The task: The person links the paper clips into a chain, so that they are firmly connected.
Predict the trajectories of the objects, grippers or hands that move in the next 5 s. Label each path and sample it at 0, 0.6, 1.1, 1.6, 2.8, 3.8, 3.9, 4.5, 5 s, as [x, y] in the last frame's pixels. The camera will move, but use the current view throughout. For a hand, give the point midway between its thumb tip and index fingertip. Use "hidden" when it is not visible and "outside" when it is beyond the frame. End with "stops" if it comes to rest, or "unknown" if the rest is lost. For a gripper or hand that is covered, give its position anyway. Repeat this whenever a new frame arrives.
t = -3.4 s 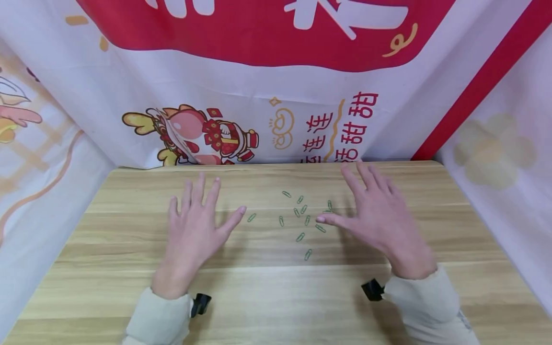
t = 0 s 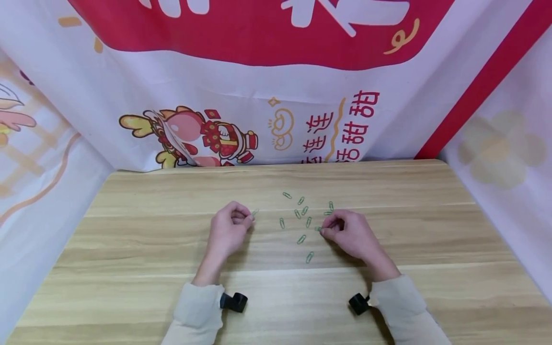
green paper clip: [254, 213] [267, 198] [273, 197] [274, 195] [276, 195] [281, 199] stops
green paper clip: [320, 229] [300, 208] [291, 197] [287, 195] [289, 194] [288, 197] stops
left hand: [248, 216] [258, 201] [264, 200] [265, 199] [268, 199] [274, 202] stops
right hand: [318, 228] [300, 210] [295, 201] [290, 198] stops

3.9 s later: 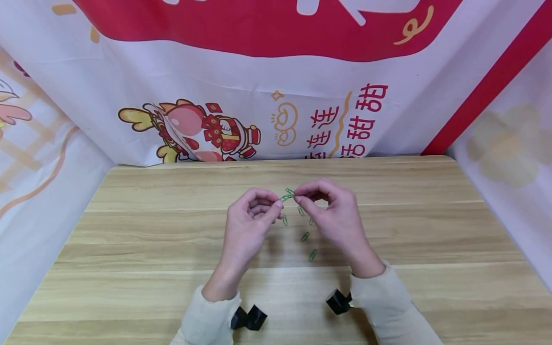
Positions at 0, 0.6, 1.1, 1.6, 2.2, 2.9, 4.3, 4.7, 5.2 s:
green paper clip: [285, 197] [285, 198] [283, 200] [283, 198] [290, 202] [287, 211] hidden hidden hidden
green paper clip: [292, 196] [291, 197] [290, 198] [295, 194] [295, 196] [292, 203] [279, 198] stops
left hand: [276, 200] [276, 200] [275, 203] [275, 201] [277, 204] [285, 206] [274, 201] stops
right hand: [292, 195] [293, 191] [294, 194] [301, 190] [298, 192] [291, 199] [307, 255] stops

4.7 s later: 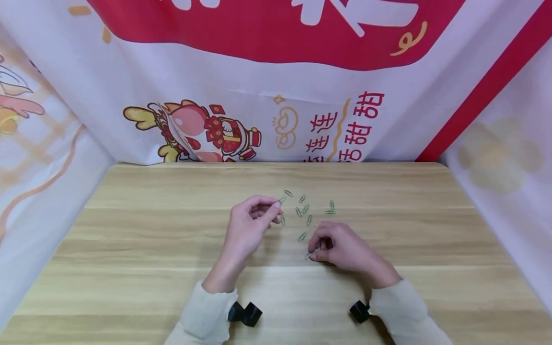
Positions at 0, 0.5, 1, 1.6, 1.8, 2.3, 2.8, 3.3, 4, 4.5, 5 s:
green paper clip: [282, 200] [281, 199] [280, 199] [284, 199] [283, 199] [283, 198] [288, 203] [290, 206] [287, 204] [288, 203] [292, 206]
green paper clip: [309, 256] [308, 253] [305, 240] [304, 203] [297, 199] [295, 201] [296, 202] [295, 204] [292, 204] [293, 202] [298, 203]
left hand: [276, 205] [274, 202] [274, 203] [277, 203] [277, 203] [276, 202] [281, 206] [284, 207] [282, 205] [281, 204] [288, 208]
right hand: [306, 255] [306, 252] [306, 238] [302, 204] [297, 199] [296, 197] [298, 196] [295, 197] [291, 198] [292, 200] [298, 196]

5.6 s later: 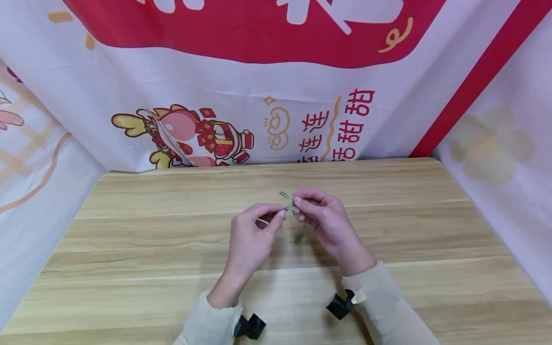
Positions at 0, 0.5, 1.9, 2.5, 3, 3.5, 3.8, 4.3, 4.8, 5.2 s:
green paper clip: [292, 205] [291, 208] [293, 212] [283, 207] [280, 204] [281, 205] [279, 204] [284, 206] [288, 208] [288, 208]
green paper clip: [299, 239] [299, 239] [299, 239] [299, 239] [299, 239] [298, 241] [297, 221] [301, 204] [295, 204] [295, 206]
right hand: [291, 198] [290, 204] [292, 204] [293, 218] [295, 238] [297, 239] [294, 222] [299, 204] stops

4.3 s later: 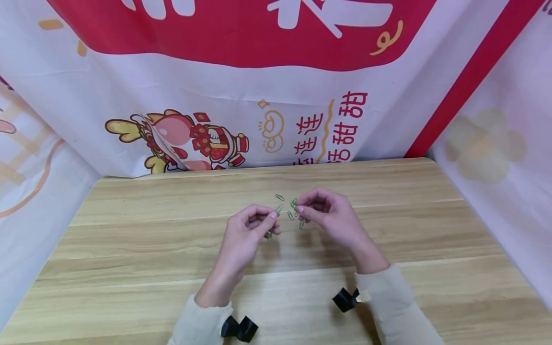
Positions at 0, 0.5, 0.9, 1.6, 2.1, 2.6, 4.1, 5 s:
green paper clip: [279, 209] [282, 211] [283, 211] [283, 214] [282, 222] [281, 225] hidden hidden
green paper clip: [295, 207] [289, 207] [289, 208] [287, 209] [285, 217] [286, 220] [275, 211] [274, 206]
left hand: [273, 214] [276, 216] [276, 216] [277, 219] [277, 223] [276, 230] [270, 217] [268, 210]
right hand: [293, 206] [290, 207] [289, 207] [288, 209] [282, 211] [285, 213] [307, 211] [298, 222]

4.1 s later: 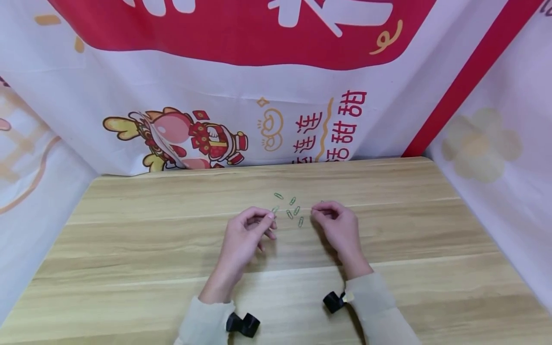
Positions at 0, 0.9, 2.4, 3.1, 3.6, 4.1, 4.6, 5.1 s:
green paper clip: [301, 222] [301, 224] [288, 202] [288, 208] stops
right hand: [306, 210] [297, 220] [291, 202] [287, 206] stops

